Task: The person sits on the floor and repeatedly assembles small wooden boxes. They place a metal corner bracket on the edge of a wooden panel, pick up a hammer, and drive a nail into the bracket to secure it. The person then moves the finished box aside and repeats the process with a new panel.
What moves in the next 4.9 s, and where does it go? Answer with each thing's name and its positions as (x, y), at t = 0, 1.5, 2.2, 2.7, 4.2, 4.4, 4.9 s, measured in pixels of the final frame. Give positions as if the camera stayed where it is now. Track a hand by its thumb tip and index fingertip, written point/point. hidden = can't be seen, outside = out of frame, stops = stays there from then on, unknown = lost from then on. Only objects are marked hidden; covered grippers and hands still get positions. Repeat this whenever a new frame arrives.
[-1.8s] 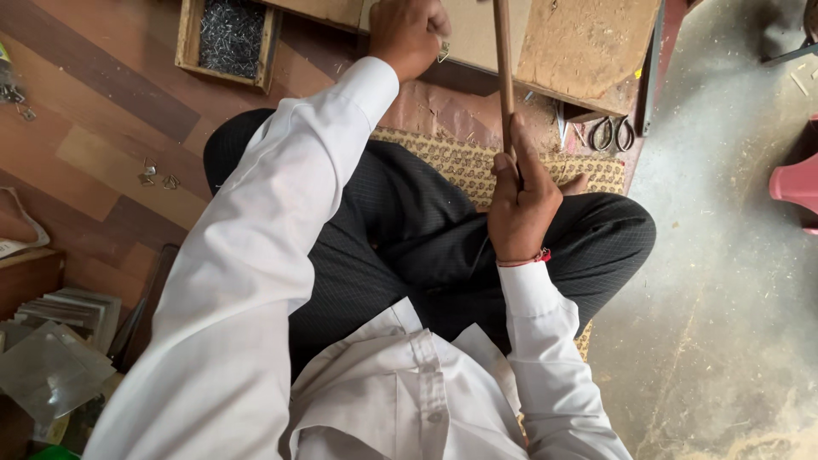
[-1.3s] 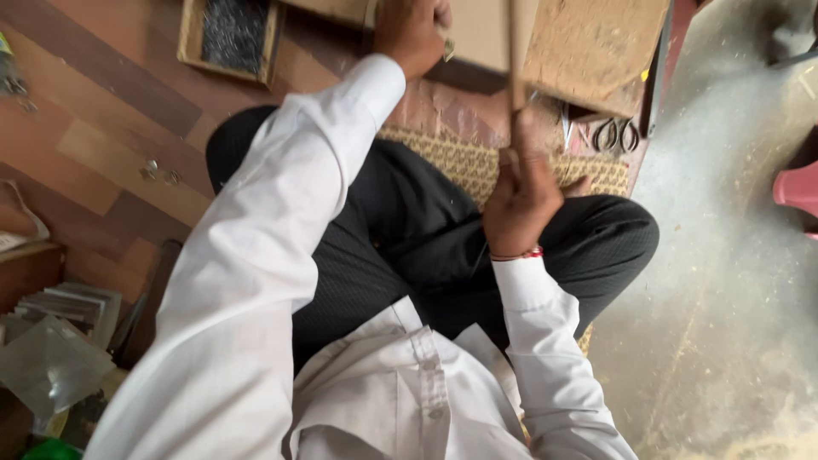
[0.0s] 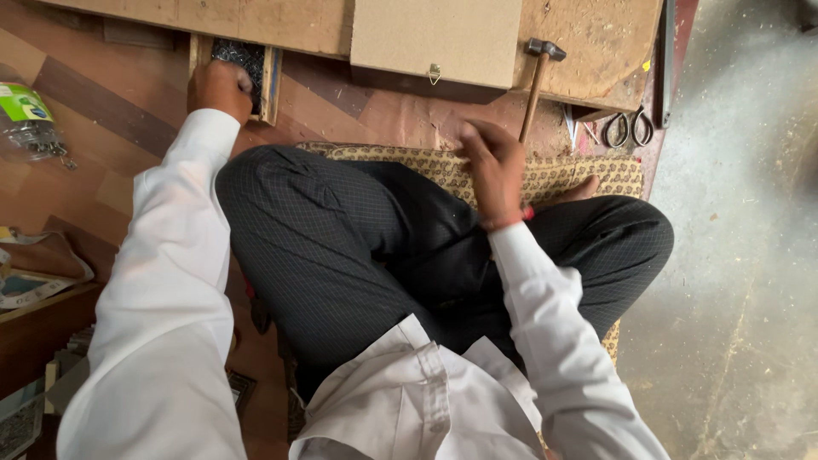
small hammer with wooden handle: (533, 97) (533, 97) (533, 97) (523, 109) (480, 96) (489, 98) (483, 95)
beige fibreboard panel: (436, 28) (455, 23) (456, 29) (456, 29) (448, 38) (446, 29) (448, 28)
left hand: (242, 95)/(253, 88) (424, 56)/(426, 59) (431, 61)/(433, 63) stops
right hand: (470, 127)/(467, 123) (434, 71)/(430, 83) (439, 74)/(434, 82) (503, 166)/(502, 152) (489, 189)/(497, 156) (494, 189)/(503, 157) (498, 184)/(508, 154)

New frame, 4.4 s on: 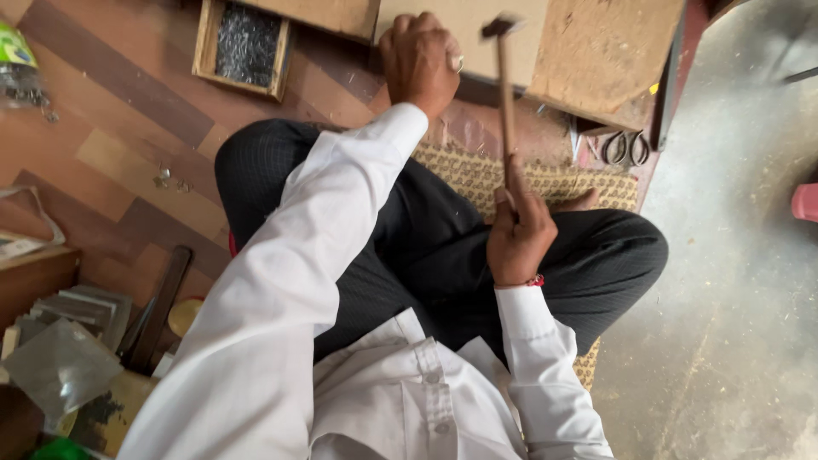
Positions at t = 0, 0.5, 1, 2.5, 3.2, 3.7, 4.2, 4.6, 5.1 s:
small hammer with wooden handle: (506, 100) (501, 96) (511, 92) (489, 124) (510, 99) (508, 99) (483, 106) (547, 117) (550, 126)
beige fibreboard panel: (469, 26) (471, 25) (475, 35) (459, 31) (458, 30) (458, 37) (461, 22) (460, 28) (420, 4)
left hand: (449, 52)/(451, 61) (451, 50)/(453, 60) (445, 49)/(450, 58) (436, 59)/(430, 78) (441, 54)/(436, 72) (441, 52)/(436, 73) (441, 56)/(437, 73) (441, 53)/(438, 69) outside
right hand: (502, 191)/(516, 159) (507, 186)/(521, 157) (503, 188)/(519, 157) (485, 199)/(500, 167) (498, 202)/(504, 168) (497, 195)/(512, 166) (489, 194)/(498, 163) (516, 185)/(537, 158) (524, 178)/(542, 155)

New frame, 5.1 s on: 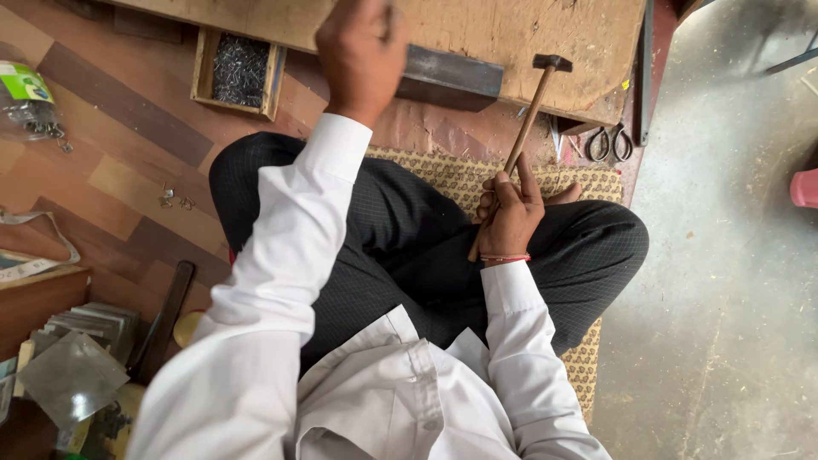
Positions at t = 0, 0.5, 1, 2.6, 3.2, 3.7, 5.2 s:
small hammer with wooden handle: (527, 125) (506, 113) (463, 126) (452, 122) (527, 120) (512, 135) (536, 121)
beige fibreboard panel: (387, 19) (436, 46) (448, 38) (464, 50) (443, 27) outside hidden
small metal hanger bracket: (427, 82) (423, 84) (427, 81) (427, 81) (429, 81) (449, 83) hidden
left hand: (393, 14)/(391, 12) (406, 66)/(373, 26) (411, 56)/(382, 29) (408, 57)/(397, 42) (400, 51)/(362, 27) (397, 31)/(388, 18) outside
right hand: (504, 175)/(520, 152) (486, 187)/(504, 159) (473, 194)/(482, 162) (481, 195)/(469, 163) (518, 174)/(527, 143) (510, 160)/(525, 147) (488, 133)/(515, 87)

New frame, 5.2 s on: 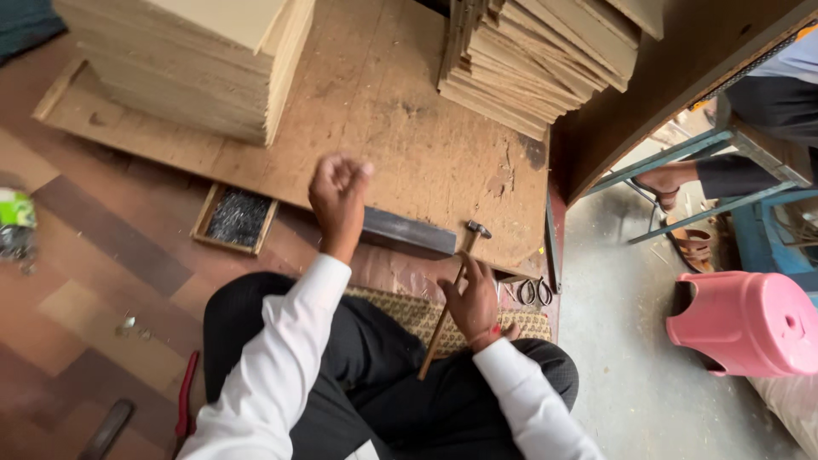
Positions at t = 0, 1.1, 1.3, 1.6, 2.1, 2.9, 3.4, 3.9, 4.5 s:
beige fibreboard panel: (227, 13) (223, 33) (314, 69) (396, 149) (420, 180) (404, 196) (405, 198) (399, 175) (413, 199)
left hand: (369, 166)/(354, 161) (264, 162)/(237, 125) (291, 201)/(286, 160) (321, 231)/(329, 200) (327, 194)/(347, 178) (370, 238)/(359, 197) (363, 233)/(350, 188) (360, 204)/(347, 192) (413, 260)/(421, 257)
right hand: (442, 281)/(462, 249) (471, 266)/(490, 254) (484, 262)/(504, 254) (539, 256)/(529, 236) (478, 245)/(464, 228) (435, 253)/(445, 237) (432, 255)/(444, 238) (413, 255)/(423, 238) (442, 250)/(446, 234)

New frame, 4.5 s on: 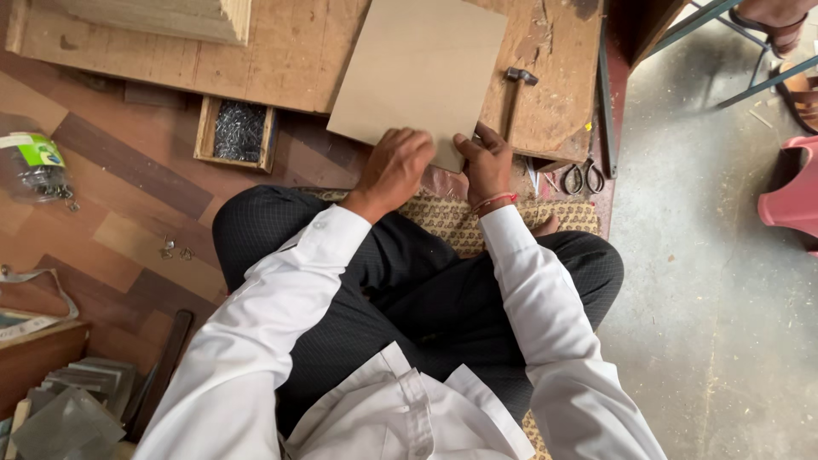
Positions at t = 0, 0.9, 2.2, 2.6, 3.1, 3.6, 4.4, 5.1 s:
beige fibreboard panel: (419, 77) (418, 80) (407, 88) stops
small metal hanger bracket: (169, 245) (169, 245) (169, 245) (169, 245) (173, 212) (177, 171) (436, 172) (418, 128)
left hand: (427, 150)/(435, 145) (371, 119)/(362, 94) (143, 237)/(138, 234) (175, 253)/(166, 255) (169, 239)/(163, 232) (186, 162)/(182, 153) (270, 118)/(262, 104) (247, 144)/(252, 144)
right hand: (460, 134)/(466, 116) (462, 133)/(470, 116) (445, 155)/(448, 139) (442, 164)/(443, 150) (441, 168)/(443, 155) (425, 176)/(427, 163) (444, 172)/(441, 170) (426, 132)/(420, 136)

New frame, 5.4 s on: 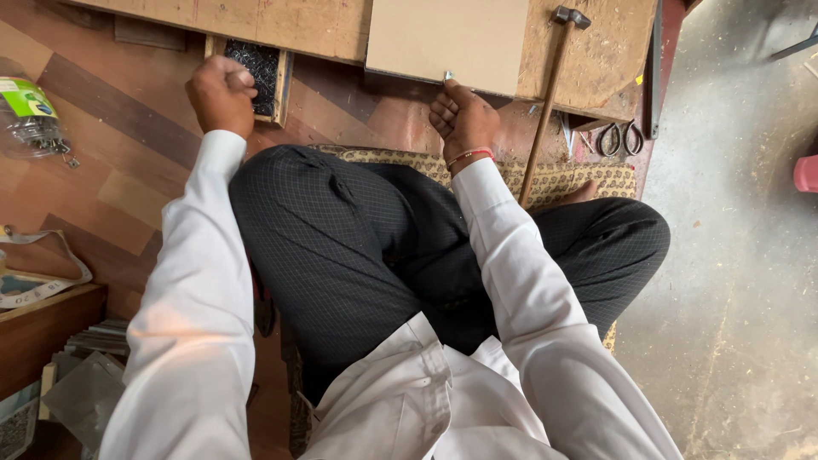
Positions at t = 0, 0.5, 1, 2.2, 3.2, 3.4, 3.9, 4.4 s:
small hammer with wooden handle: (550, 92) (550, 92) (550, 92) (550, 92) (482, 127) (479, 124) (516, 118) (522, 118)
left hand: (242, 68)/(248, 71) (361, 48)/(364, 46) (438, 62)/(439, 60) (444, 69)/(443, 73) (435, 60)/(442, 67) stops
right hand: (453, 81)/(449, 87) (452, 82)/(447, 86) (457, 83)/(444, 83) (455, 86)/(444, 86) (497, 200)/(507, 164) (491, 205)/(498, 169) (499, 204)/(512, 171) (476, 131)/(480, 108)

